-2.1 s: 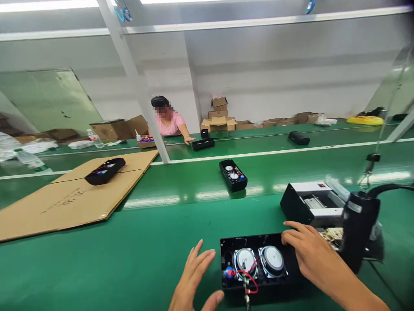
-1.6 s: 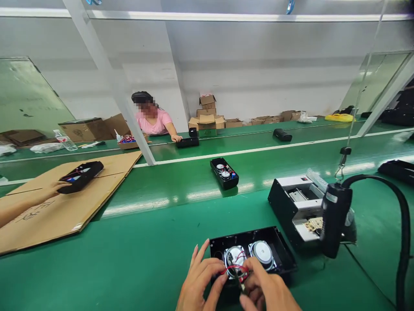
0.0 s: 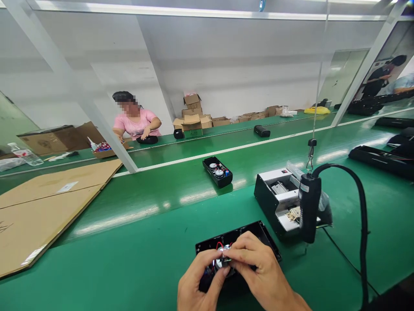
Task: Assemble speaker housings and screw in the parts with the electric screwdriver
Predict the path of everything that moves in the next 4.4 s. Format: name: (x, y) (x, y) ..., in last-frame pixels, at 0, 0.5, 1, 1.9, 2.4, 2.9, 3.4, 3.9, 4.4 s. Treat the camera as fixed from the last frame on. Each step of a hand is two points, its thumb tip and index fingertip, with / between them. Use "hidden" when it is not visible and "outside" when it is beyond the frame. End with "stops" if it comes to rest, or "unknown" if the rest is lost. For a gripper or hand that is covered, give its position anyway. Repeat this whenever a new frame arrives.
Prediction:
small green circuit board with wires: (225, 261) (232, 270) (233, 270) (230, 274) hidden hidden hidden hidden hidden
left hand: (223, 267)/(223, 257) (223, 261)/(216, 252) (229, 271)/(216, 253) (224, 289)/(222, 286) (218, 272)/(224, 268) (211, 290)/(223, 273) (214, 285)/(227, 278) (219, 288)/(225, 282) (223, 267)/(214, 257)
right hand: (231, 258)/(218, 254) (228, 258)/(219, 252) (229, 261)/(220, 254) (231, 266)/(221, 262) (238, 262)/(223, 275) (239, 275)/(232, 287) (242, 280)/(228, 288) (241, 284)/(230, 291) (229, 262)/(226, 252)

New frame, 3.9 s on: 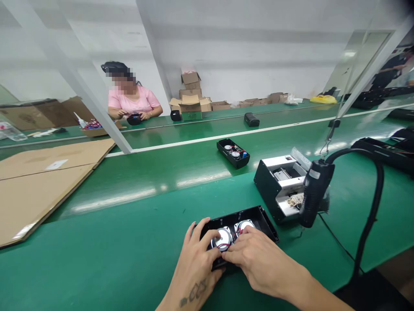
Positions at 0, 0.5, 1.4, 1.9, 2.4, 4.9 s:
black speaker housing with two drivers: (234, 238) (232, 230) (233, 229) (234, 228) (236, 229) hidden
black electric screwdriver: (315, 193) (315, 193) (315, 193) (315, 193) (315, 193) (393, 209)
left hand: (216, 264)/(223, 259) (221, 247)/(212, 237) (222, 248)/(213, 237) (222, 248)/(215, 239) (223, 255)/(217, 245) unknown
right hand: (239, 262)/(228, 268) (227, 243)/(225, 233) (224, 247)/(225, 232) (225, 248)/(226, 233) (227, 249)/(226, 242) (324, 208)/(331, 194)

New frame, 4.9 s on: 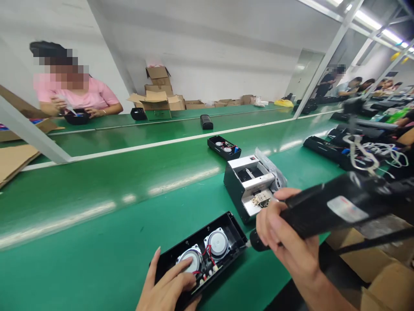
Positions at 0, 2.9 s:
black electric screwdriver: (320, 210) (252, 244)
right hand: (272, 213)/(278, 198) (195, 268)/(196, 258)

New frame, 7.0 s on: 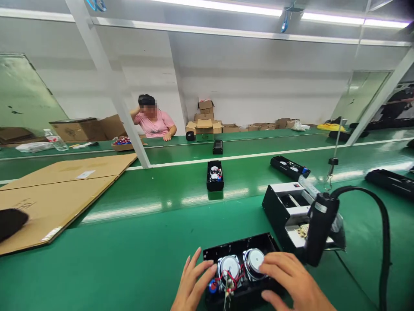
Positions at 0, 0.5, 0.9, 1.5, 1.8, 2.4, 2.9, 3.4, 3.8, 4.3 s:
black speaker housing with two drivers: (242, 270) (245, 269) (243, 267) (245, 269) (244, 253) (241, 249) (242, 249) (243, 249) (244, 249) (245, 253)
small green circuit board with wires: (228, 294) (230, 266) (245, 279) hidden hidden hidden hidden hidden hidden hidden
left hand: (218, 301)/(215, 269) (219, 271)/(220, 279) (221, 279)/(216, 254) (221, 300)/(237, 271) (228, 284)/(234, 252) (228, 263)/(230, 240) (229, 263)/(228, 243) (229, 265)/(227, 246) (229, 266)/(227, 246) (227, 282)/(228, 262)
right hand: (271, 287)/(260, 273) (238, 264)/(229, 268) (256, 276)/(246, 286) (259, 303)/(243, 302) (243, 284)/(232, 271) (236, 267)/(232, 252) (237, 265)/(231, 252) (235, 266)/(231, 255) (232, 269)/(234, 254) (240, 273)/(234, 264)

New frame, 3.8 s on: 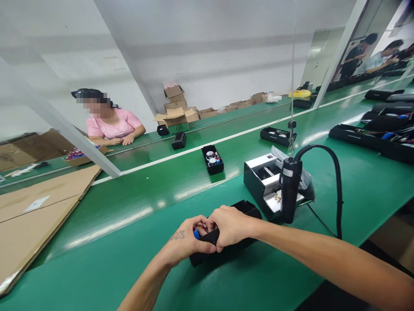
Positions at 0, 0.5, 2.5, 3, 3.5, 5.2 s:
black speaker housing with two drivers: (226, 232) (227, 235) hidden (228, 247) (228, 247) (233, 245)
black electric screwdriver: (290, 189) (290, 189) (332, 165) (332, 199) (294, 207) (318, 171)
left hand: (214, 251)/(211, 233) (215, 265)/(214, 247) unknown
right hand: (218, 252)/(218, 239) (224, 254)/(216, 249) (299, 163)/(308, 161) (290, 203)/(295, 193) (260, 213)/(263, 204) (287, 177)/(297, 173)

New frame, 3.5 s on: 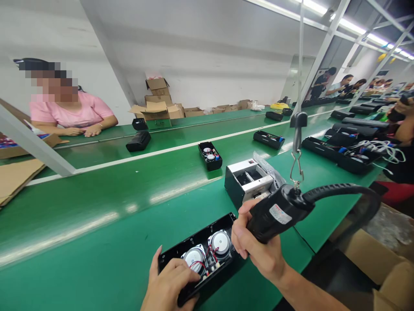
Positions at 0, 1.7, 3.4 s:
black speaker housing with two drivers: (203, 260) (208, 257) (200, 272)
black electric screwdriver: (272, 218) (294, 181) (300, 238)
left hand: (186, 291)/(196, 284) (195, 286)/(203, 271) (176, 310)/(191, 283)
right hand: (238, 225)/(242, 215) (266, 185)/(275, 181) (257, 246)/(261, 233)

